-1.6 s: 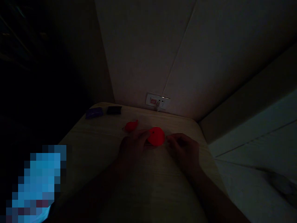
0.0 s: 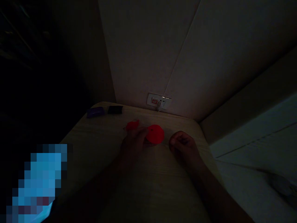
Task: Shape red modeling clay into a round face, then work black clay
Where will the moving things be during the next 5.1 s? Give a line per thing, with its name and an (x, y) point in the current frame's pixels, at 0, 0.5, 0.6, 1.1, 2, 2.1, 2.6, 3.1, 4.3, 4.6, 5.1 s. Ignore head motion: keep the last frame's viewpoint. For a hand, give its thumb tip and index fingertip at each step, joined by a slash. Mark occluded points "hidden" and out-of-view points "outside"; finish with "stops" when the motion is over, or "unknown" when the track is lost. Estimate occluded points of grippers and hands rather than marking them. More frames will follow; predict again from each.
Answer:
round red clay face: (155, 134) (156, 135) (156, 135) (156, 135) (157, 136) (157, 136) (156, 136) (157, 136) (160, 143) stops
left hand: (150, 129)/(153, 130) (149, 129)/(152, 130) (149, 129)/(152, 130) (150, 129)/(153, 130) (150, 130)/(154, 131) (150, 130)/(153, 130) (150, 130)/(153, 131) (151, 131)/(153, 131) (156, 136)/(158, 135) stops
right hand: (170, 139)/(174, 141) (173, 135)/(173, 141) (171, 137)/(171, 138) (169, 139)/(172, 142) (169, 137)/(169, 136) (167, 140)/(168, 137) (171, 138)/(170, 143) (175, 133)/(172, 142) (166, 142)/(165, 138) stops

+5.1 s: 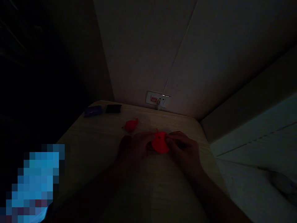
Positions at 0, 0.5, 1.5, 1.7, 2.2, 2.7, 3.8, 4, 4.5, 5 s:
round red clay face: (160, 142) (160, 143) (159, 143) (159, 143) (161, 138) (161, 136) (159, 140) (159, 141) (158, 138) (158, 138)
left hand: (156, 136)/(159, 133) (165, 147)/(164, 135) (163, 146)/(162, 133) (162, 146)/(162, 134) (160, 140)/(160, 134) (158, 137)/(158, 133) (160, 140)/(162, 140) (160, 141)/(163, 140) (156, 137)/(156, 136) (156, 137)/(155, 136)
right hand: (167, 140)/(165, 139) (166, 141)/(167, 142) (165, 143)/(165, 141) (166, 142)/(166, 139) (167, 137)/(167, 137) (166, 137)/(165, 137) (165, 141)/(163, 138) (167, 140)/(164, 139) (173, 134)/(172, 132) (169, 137)/(173, 139)

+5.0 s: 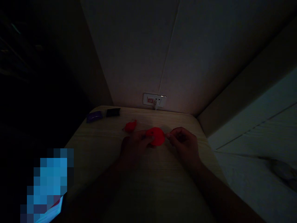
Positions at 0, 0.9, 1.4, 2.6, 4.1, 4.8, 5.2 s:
round red clay face: (156, 136) (157, 137) (157, 137) (159, 140) (160, 140) stops
left hand: (154, 136)/(154, 135) (155, 136)/(154, 134) (155, 137)/(156, 137) (159, 140)/(162, 138) (159, 137)/(161, 135) (158, 136)/(160, 135) (160, 137)/(162, 136)
right hand: (166, 134)/(170, 136) (168, 133)/(169, 133) (166, 136)/(166, 134) (164, 139)/(164, 139) stops

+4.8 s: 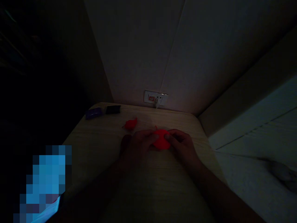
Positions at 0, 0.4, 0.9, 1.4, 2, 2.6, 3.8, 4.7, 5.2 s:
round red clay face: (161, 139) (161, 140) (161, 140) (158, 135) (160, 133) (163, 128) (150, 132) stops
dark maroon clay lump: (125, 142) (125, 142) (125, 142) (125, 142) (125, 142) (125, 142) (125, 142) (125, 142) (135, 141)
left hand: (159, 135)/(160, 133) (161, 136)/(163, 135) (162, 137)/(163, 135) (159, 136)/(159, 132) (159, 136)/(156, 131) (140, 121)/(140, 121) (138, 123)/(141, 126) (139, 123)/(141, 126) (123, 130)/(122, 125)
right hand: (165, 135)/(164, 137) (164, 136)/(164, 138) (164, 136)/(164, 138) (161, 139)/(163, 136) (163, 137)/(165, 135) (168, 131)/(167, 130) (155, 132)/(156, 132) (161, 133)/(158, 134) (163, 132)/(160, 135)

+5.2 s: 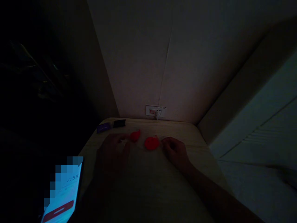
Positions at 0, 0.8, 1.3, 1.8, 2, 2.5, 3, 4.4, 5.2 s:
dark maroon clay lump: (137, 150) (151, 147) (154, 150) (153, 150) (153, 150) (153, 152) (153, 152) (155, 158) (153, 157)
left hand: (128, 140)/(128, 136) (156, 150)/(154, 143) (160, 152)/(160, 143) (158, 152)/(157, 142) (158, 152)/(156, 142) (158, 154)/(158, 143) (157, 154)/(158, 143) (159, 161)/(159, 154) (158, 160)/(158, 153)
right hand: (164, 141)/(162, 145) (169, 138)/(164, 141) (162, 150)/(159, 144) (163, 151)/(160, 149) (163, 151)/(161, 150) (159, 152)/(159, 151) (159, 151)/(160, 151) (161, 155)/(162, 157) (160, 155)/(160, 158)

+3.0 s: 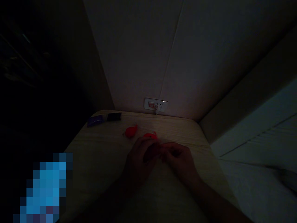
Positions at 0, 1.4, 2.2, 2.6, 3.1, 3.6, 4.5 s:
dark maroon clay lump: (152, 152) (153, 158) (151, 157) (144, 152) (130, 144) hidden hidden
left hand: (156, 153)/(158, 142) (157, 161)/(158, 154) (157, 160)/(157, 153) (149, 151)/(148, 145) (134, 137)/(138, 135) (135, 138)/(139, 133) (159, 138)/(161, 137)
right hand: (159, 151)/(160, 150) (160, 155)/(161, 157) (159, 155)/(159, 158) (168, 144)/(168, 147) (169, 139)/(167, 135) (168, 141)/(166, 142) (170, 139)/(167, 142)

